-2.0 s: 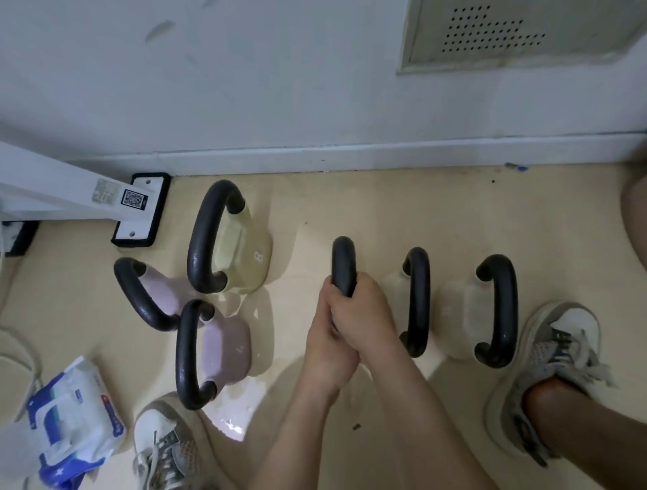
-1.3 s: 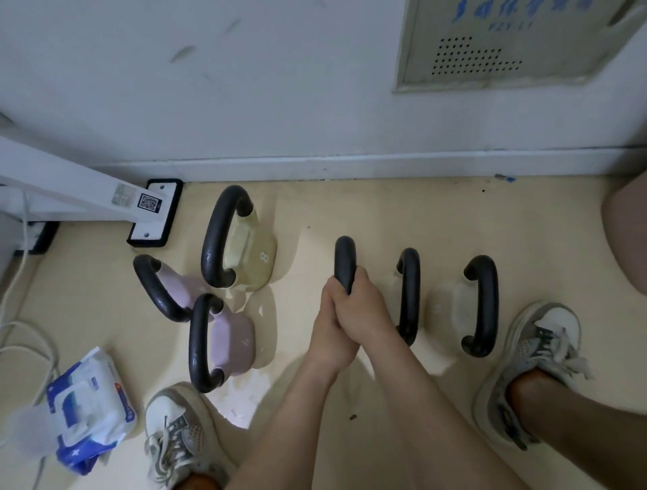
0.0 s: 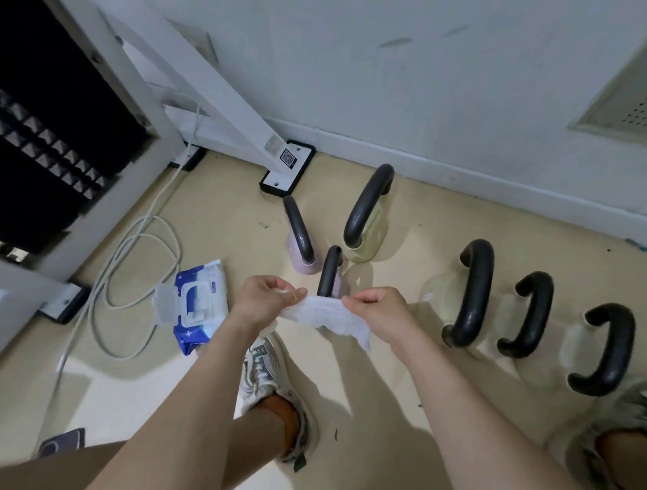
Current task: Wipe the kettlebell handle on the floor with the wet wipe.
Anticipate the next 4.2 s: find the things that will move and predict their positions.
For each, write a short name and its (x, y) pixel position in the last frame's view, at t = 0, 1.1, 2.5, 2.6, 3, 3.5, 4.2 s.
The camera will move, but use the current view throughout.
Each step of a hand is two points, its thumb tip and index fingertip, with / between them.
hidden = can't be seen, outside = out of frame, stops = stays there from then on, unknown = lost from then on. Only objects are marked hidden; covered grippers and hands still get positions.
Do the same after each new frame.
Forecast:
white wet wipe: (328, 315) (366, 375) hidden hidden (361, 329) (353, 393) (356, 413)
pink kettlebell with black handle: (332, 279) (359, 356) (356, 389) (356, 392) (356, 377) (358, 357) (357, 364)
left hand: (307, 289)/(296, 297) (376, 386)/(389, 394) unknown
right hand: (344, 301)/(342, 307) (366, 372)/(364, 362) unknown

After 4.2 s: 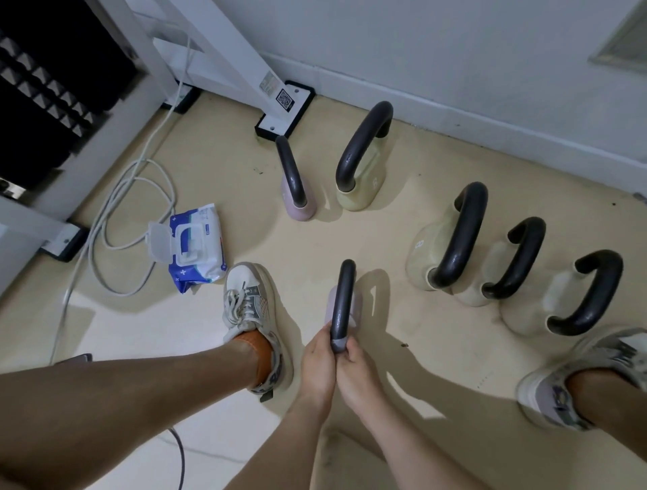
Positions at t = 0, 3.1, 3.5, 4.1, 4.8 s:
white wet wipe: (339, 345) (337, 337) (346, 346) (346, 326) hidden
pink kettlebell with black handle: (344, 303) (346, 302) (346, 306) (349, 301) (343, 316)
left hand: (334, 333)/(348, 332) (345, 345)/(344, 317) (342, 355)/(332, 318) (347, 330)/(337, 340) (356, 266)/(357, 273)

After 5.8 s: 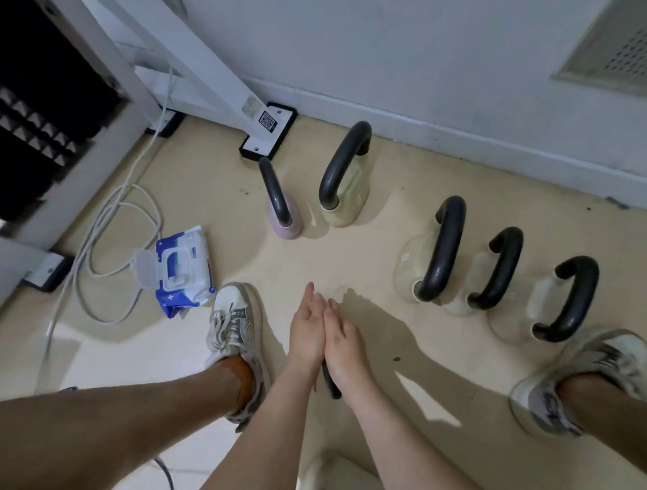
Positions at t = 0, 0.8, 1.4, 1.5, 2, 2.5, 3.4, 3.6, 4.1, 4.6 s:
white wet wipe: hidden (341, 397) (323, 356) (326, 336) (364, 266) (354, 215) (348, 176) (348, 176) (357, 168) (347, 185)
pink kettlebell with black handle: (332, 376) (321, 328) (332, 299) (341, 286) (388, 236) (382, 243) stops
left hand: (320, 294)/(320, 284) (313, 393)/(329, 402) (335, 295)/(344, 308) (345, 276)/(349, 291) (385, 220)/(391, 235) (363, 186)/(367, 183) (301, 163)/(298, 187) (305, 182)/(311, 188) (351, 159)/(350, 162) (339, 206)/(332, 205)
right hand: (324, 305)/(312, 304) (320, 332)/(311, 323) (322, 301)/(318, 299) (330, 286)/(326, 285) (378, 224)/(378, 224) (362, 193)/(354, 188) (388, 160)/(380, 174) (390, 161)/(387, 160) (368, 115)/(384, 149) (407, 116)/(394, 146)

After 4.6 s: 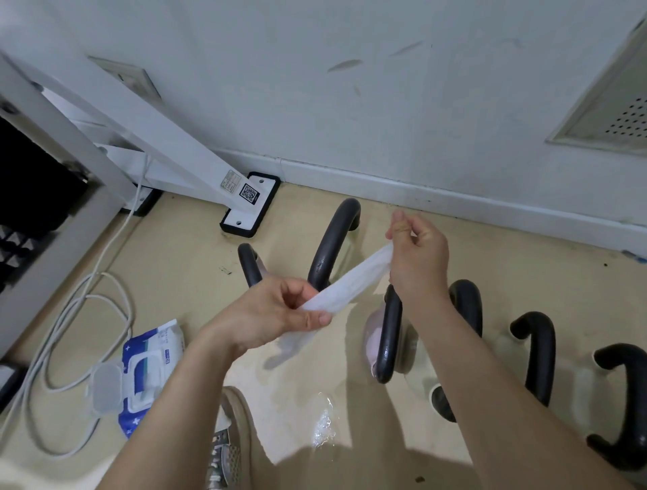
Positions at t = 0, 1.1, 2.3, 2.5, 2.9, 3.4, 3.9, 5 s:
white wet wipe: (339, 293) (326, 297) outside outside (336, 417) hidden hidden hidden
yellow kettlebell with black handle: (334, 251) (330, 281) (336, 439) (337, 431) (341, 448) (354, 467) (342, 460) (342, 461)
left hand: (331, 323)/(322, 319) (334, 317)/(329, 317) outside outside (360, 447)/(338, 407) (349, 391)/(350, 388) (353, 384)/(350, 389) (340, 389)/(344, 385)
right hand: (401, 208)/(389, 241) (337, 306)/(328, 321) outside outside (336, 422)/(347, 381) (347, 390)/(341, 395) (357, 378)/(340, 383) (339, 374)/(322, 381)

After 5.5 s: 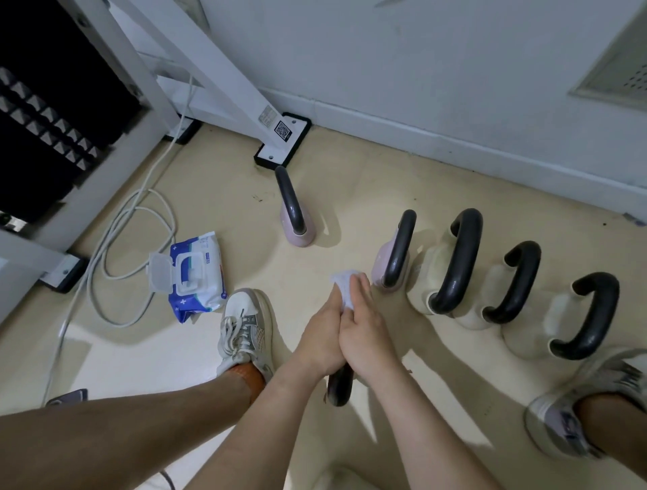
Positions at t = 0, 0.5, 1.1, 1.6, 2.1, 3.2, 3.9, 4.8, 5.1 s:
white wet wipe: (346, 286) (350, 282) (340, 384) (342, 385) (346, 308) (349, 288) (346, 300) (359, 300) (350, 293)
yellow kettlebell with black handle: (343, 359) (344, 355) (346, 334) (345, 333) (345, 337) (348, 339) (346, 342) (348, 341) (350, 321)
left hand: (363, 318)/(361, 287) (358, 310)/(356, 300) (338, 398)/(343, 391) (346, 396)/(345, 391) (358, 342)/(362, 319) (348, 298)/(353, 276) (332, 302)/(338, 322) (337, 289)/(357, 306) (342, 289)/(354, 308)
right hand: (349, 304)/(342, 272) (340, 284)/(337, 294) (317, 385)/(325, 379) (326, 377)/(337, 364) (331, 311)/(352, 281) (355, 297)/(339, 314) (354, 276)/(328, 306) (373, 281)/(366, 300) (324, 321)/(314, 300)

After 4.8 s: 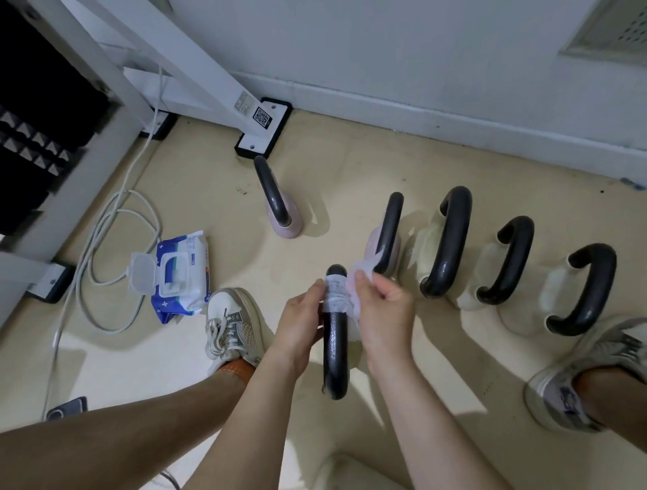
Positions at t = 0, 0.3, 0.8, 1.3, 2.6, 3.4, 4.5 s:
white wet wipe: (346, 292) (335, 286) (334, 272) (330, 272) (336, 396) (331, 285) (339, 298)
yellow kettlebell with black handle: (337, 335) (337, 314) (334, 352) (337, 334) (336, 331) (333, 339) (338, 337)
left hand: (323, 282)/(345, 298) (327, 282)/(342, 300) (324, 270)/(315, 277) (330, 263)/(325, 277) (328, 380)/(341, 367) (330, 283)/(329, 273) (340, 233)/(353, 248)
right hand: (358, 271)/(351, 292) (306, 319)/(299, 295) (331, 270)/(349, 254) (331, 262)/(322, 270) (328, 397)/(327, 367) (320, 286)/(345, 264) (335, 240)/(328, 248)

